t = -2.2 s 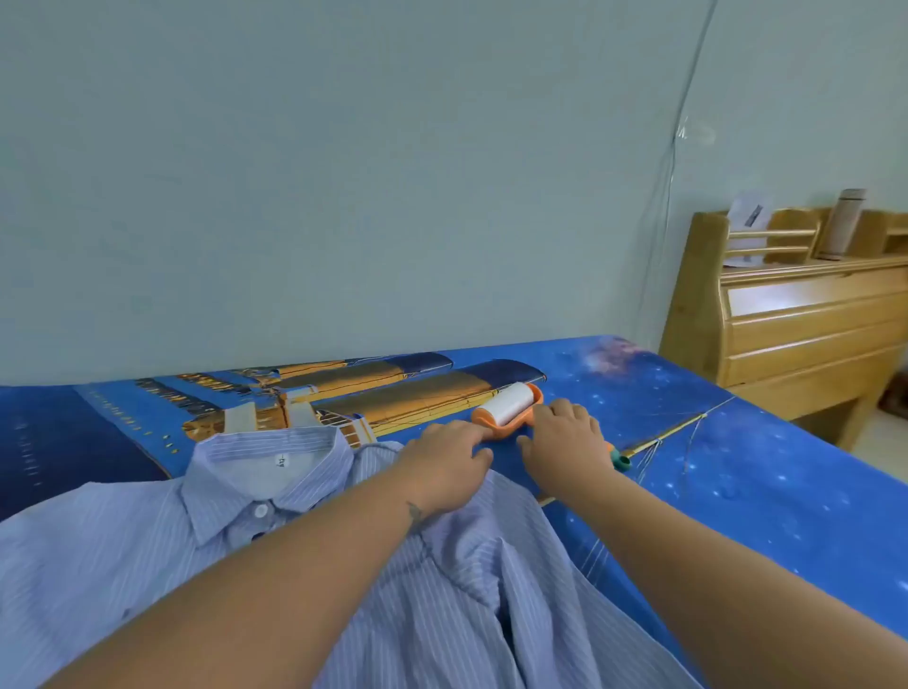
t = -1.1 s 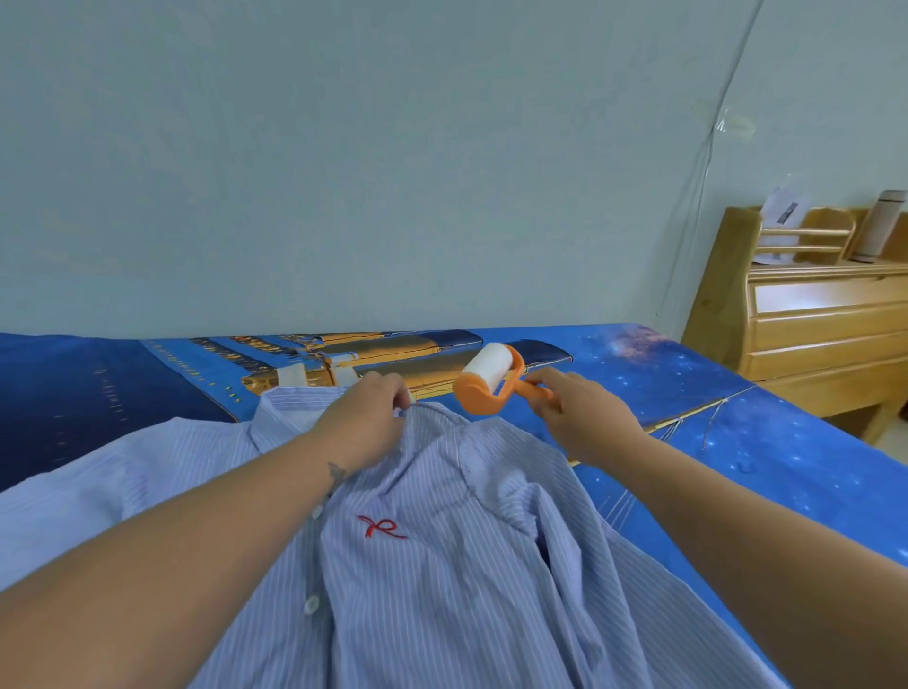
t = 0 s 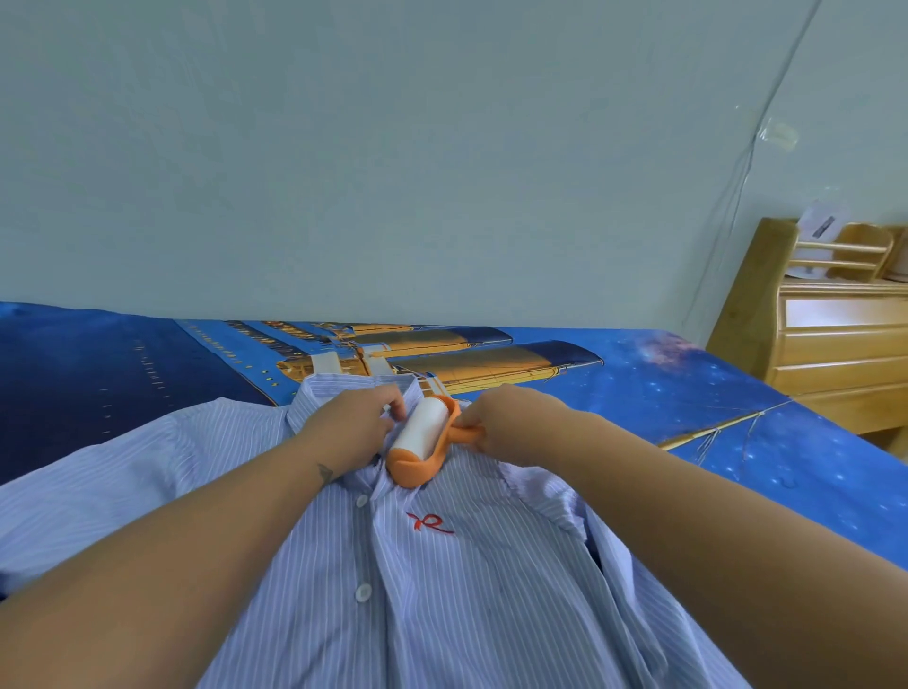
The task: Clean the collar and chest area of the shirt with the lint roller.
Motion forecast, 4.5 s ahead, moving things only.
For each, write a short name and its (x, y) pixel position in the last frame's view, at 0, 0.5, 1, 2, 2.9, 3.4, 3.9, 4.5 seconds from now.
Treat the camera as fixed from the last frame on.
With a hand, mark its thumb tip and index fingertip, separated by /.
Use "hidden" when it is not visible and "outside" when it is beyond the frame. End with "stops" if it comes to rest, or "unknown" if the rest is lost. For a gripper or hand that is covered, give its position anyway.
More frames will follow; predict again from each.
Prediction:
orange lint roller: (434, 439) (511, 459) (573, 411) (460, 370) (439, 343) (449, 333) (535, 359) (595, 377)
blue striped shirt: (397, 554) (394, 558) (399, 561) (377, 557) (370, 492) (365, 487) (375, 525) (361, 508)
left hand: (389, 414)/(401, 418) (372, 433)/(399, 422) (375, 403)/(392, 395) (259, 408)/(268, 405) (249, 363)/(283, 337) (257, 366)/(291, 358) (445, 423)/(452, 413) (549, 447)/(524, 429)
right hand: (448, 430)/(455, 435) (546, 458)/(523, 449) (606, 430)/(624, 448) (484, 413)/(480, 405) (461, 361)/(457, 362) (473, 365)/(464, 361) (553, 403)/(543, 385) (631, 434)/(612, 415)

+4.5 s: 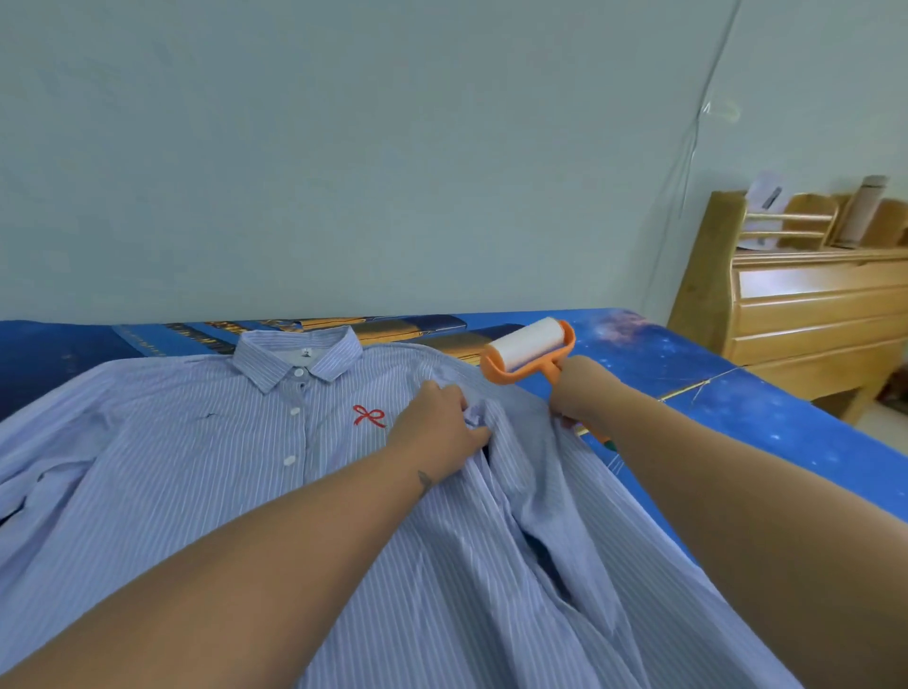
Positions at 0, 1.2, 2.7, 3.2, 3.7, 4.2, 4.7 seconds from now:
orange lint roller: (536, 355) (478, 354) (539, 375) (387, 385) (388, 385) (562, 379) (601, 381)
blue striped shirt: (305, 504) (329, 492) stops
left hand: (488, 428)/(464, 412) (361, 382)/(373, 376) (331, 429)/(325, 416) (313, 410)/(320, 371) (317, 408)/(329, 394) (316, 410)/(324, 413) (532, 430)/(514, 391)
right hand: (572, 409)/(556, 392) (496, 357)/(503, 361) (549, 368)/(558, 368) (418, 371)/(404, 375) (418, 379)/(403, 379) (594, 378)/(587, 377) (619, 392)/(627, 394)

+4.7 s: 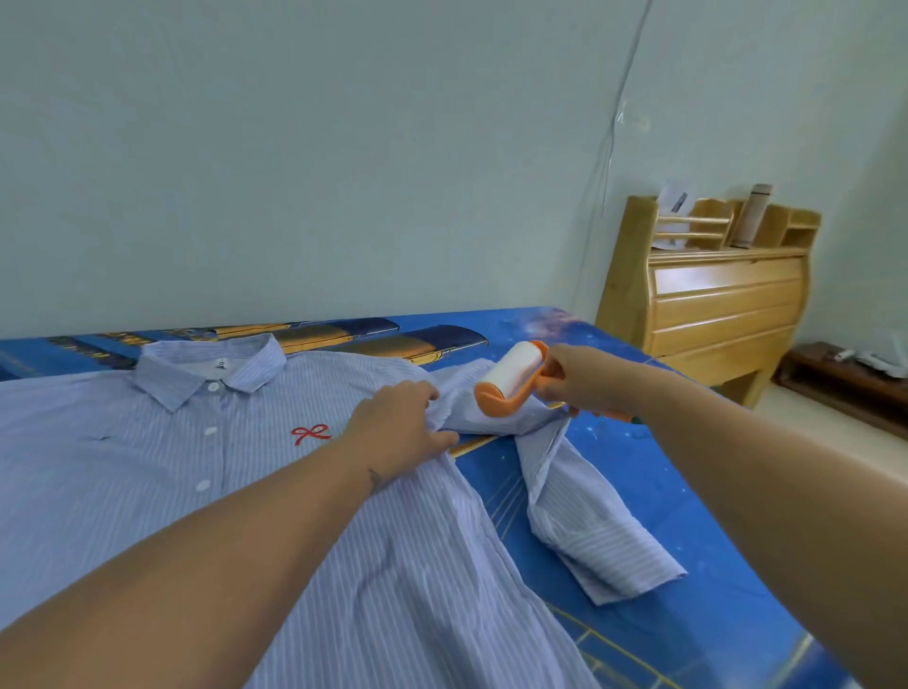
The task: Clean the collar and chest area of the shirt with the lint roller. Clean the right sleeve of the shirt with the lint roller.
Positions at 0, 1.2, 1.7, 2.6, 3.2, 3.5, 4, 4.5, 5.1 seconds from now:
orange lint roller: (524, 379) (565, 384) (602, 423) (634, 351) (608, 368) (581, 408) (712, 429) (788, 423) (589, 417)
blue striped shirt: (248, 490) (248, 490) (298, 478) (362, 443) (345, 439) (239, 593) stops
left hand: (457, 431)/(441, 393) (461, 438)/(448, 434) (540, 486)/(550, 492) (736, 471)/(710, 414) (571, 416)/(578, 411) (536, 427)/(535, 404) (556, 429)/(545, 432) (559, 440)/(583, 435) (491, 427)/(501, 426)
right hand: (540, 389)/(547, 390) (577, 402)/(588, 414) (597, 484)/(610, 475) (682, 371)/(669, 347) (621, 378)/(626, 383) (606, 401)/(602, 409) (739, 419)/(738, 421) (805, 406)/(793, 397) (631, 401)/(602, 406)

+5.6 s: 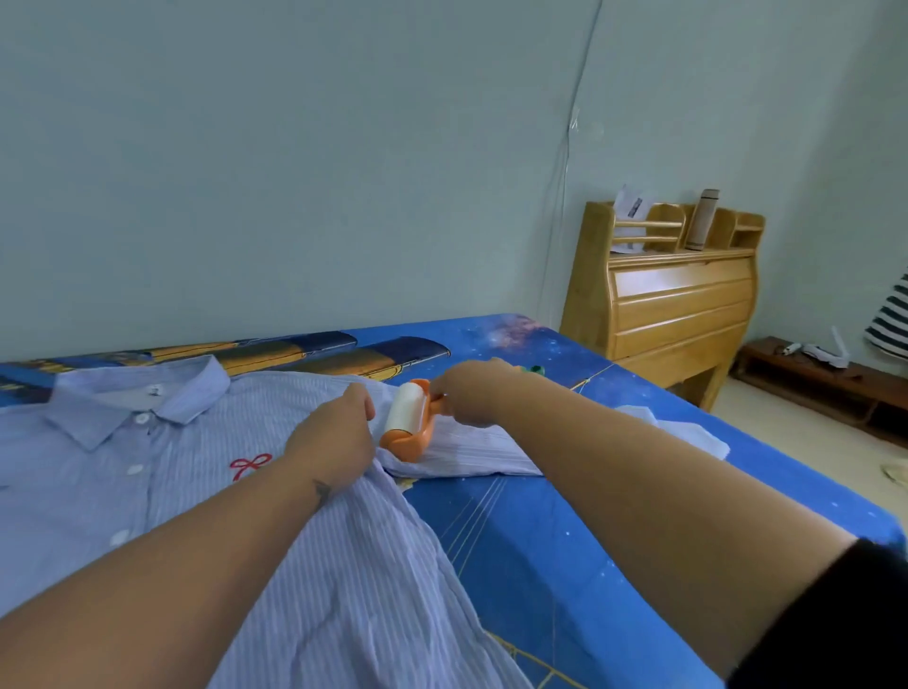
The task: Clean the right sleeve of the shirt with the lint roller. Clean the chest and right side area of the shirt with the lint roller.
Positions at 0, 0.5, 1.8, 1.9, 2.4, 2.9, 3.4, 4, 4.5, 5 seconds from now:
orange lint roller: (417, 416) (577, 424) (265, 493) (300, 493) (465, 478) (244, 623) (213, 635) (509, 563) outside outside
left hand: (369, 436)/(373, 413) (334, 440)/(356, 433) (166, 541)/(152, 523) (163, 543)/(154, 529) (115, 581)/(145, 565) outside/(116, 601) outside/(99, 621) outside outside outside
right hand: (458, 402)/(435, 404) (589, 405)/(599, 412) (278, 484)/(298, 471) (316, 485)/(328, 478) (482, 463)/(474, 459) (260, 598)/(260, 577) (222, 605)/(226, 574) (520, 544)/(517, 544) outside outside

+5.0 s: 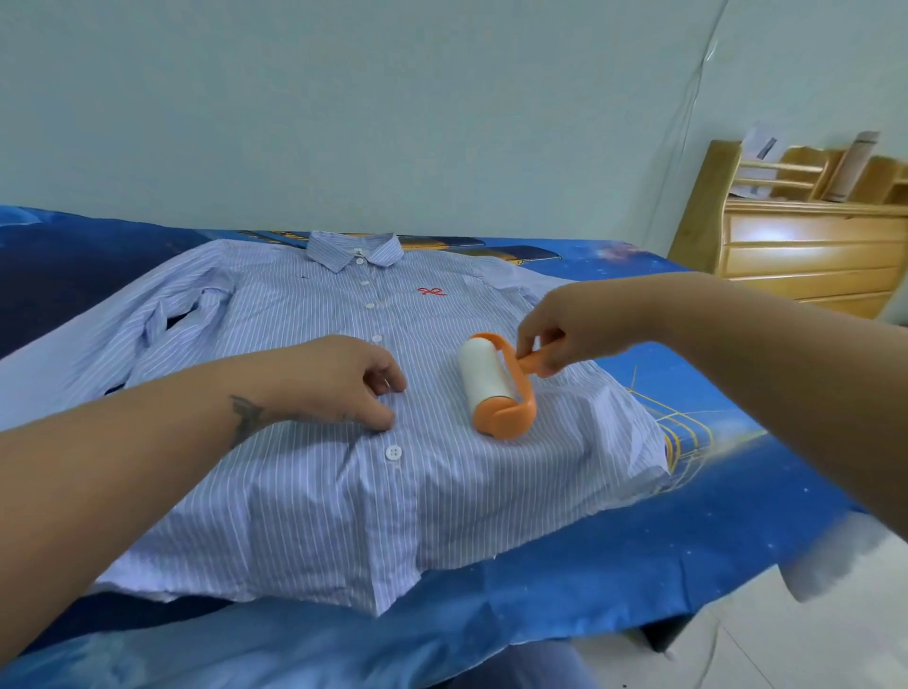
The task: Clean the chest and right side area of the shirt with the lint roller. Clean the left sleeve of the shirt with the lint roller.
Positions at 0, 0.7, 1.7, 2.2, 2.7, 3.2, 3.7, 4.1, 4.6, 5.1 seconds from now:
orange lint roller: (506, 382) (630, 326) (340, 282) (334, 276) (329, 270) (324, 265) (275, 267) (232, 255) (219, 226) (286, 290)
blue striped shirt: (390, 398) (390, 398) (390, 398) (390, 398) (390, 398) (390, 398) (359, 367) (342, 377) (336, 380) (364, 377)
left hand: (394, 420)/(408, 390) (382, 378)/(395, 367) (379, 355)/(365, 366) unknown
right hand: (523, 369)/(523, 369) (646, 314)/(642, 310) (356, 282)/(358, 283) unknown

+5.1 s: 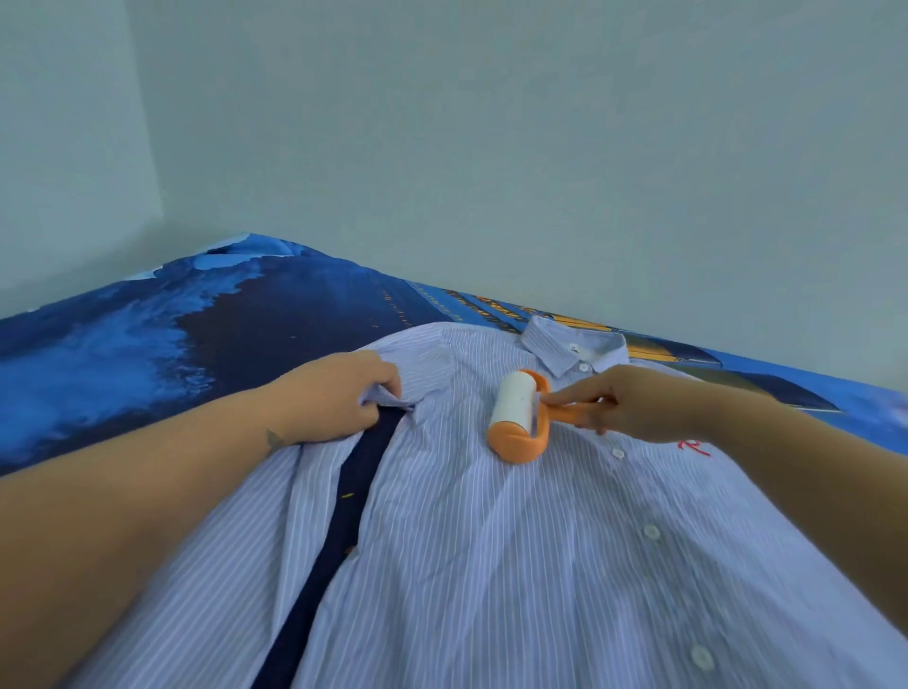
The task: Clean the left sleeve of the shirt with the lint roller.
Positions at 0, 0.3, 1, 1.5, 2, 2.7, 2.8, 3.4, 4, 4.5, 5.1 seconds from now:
orange lint roller: (532, 415) (451, 392) (410, 311) (617, 464) (456, 435) (674, 501) (690, 496) (465, 529) (655, 603) outside outside
blue striped shirt: (567, 519) (561, 517) (534, 517) (610, 564) (618, 564) stops
left hand: (372, 408)/(397, 406) (345, 379)/(363, 382) (338, 389)/(337, 373) (395, 423)/(389, 421) (375, 461)/(365, 426) (361, 461)/(358, 432) (363, 456)/(351, 431) (330, 525)/(319, 502) (313, 536)/(321, 515) (316, 676)/(327, 626) (287, 678)/(305, 680)
right hand: (565, 409)/(536, 402) (476, 391)/(457, 383) (417, 324)/(418, 311) (646, 458)/(628, 460) (487, 435)/(476, 434) (707, 489)/(686, 484) (749, 491)/(711, 485) (513, 530)/(504, 520) (714, 622)/(666, 596) outside outside

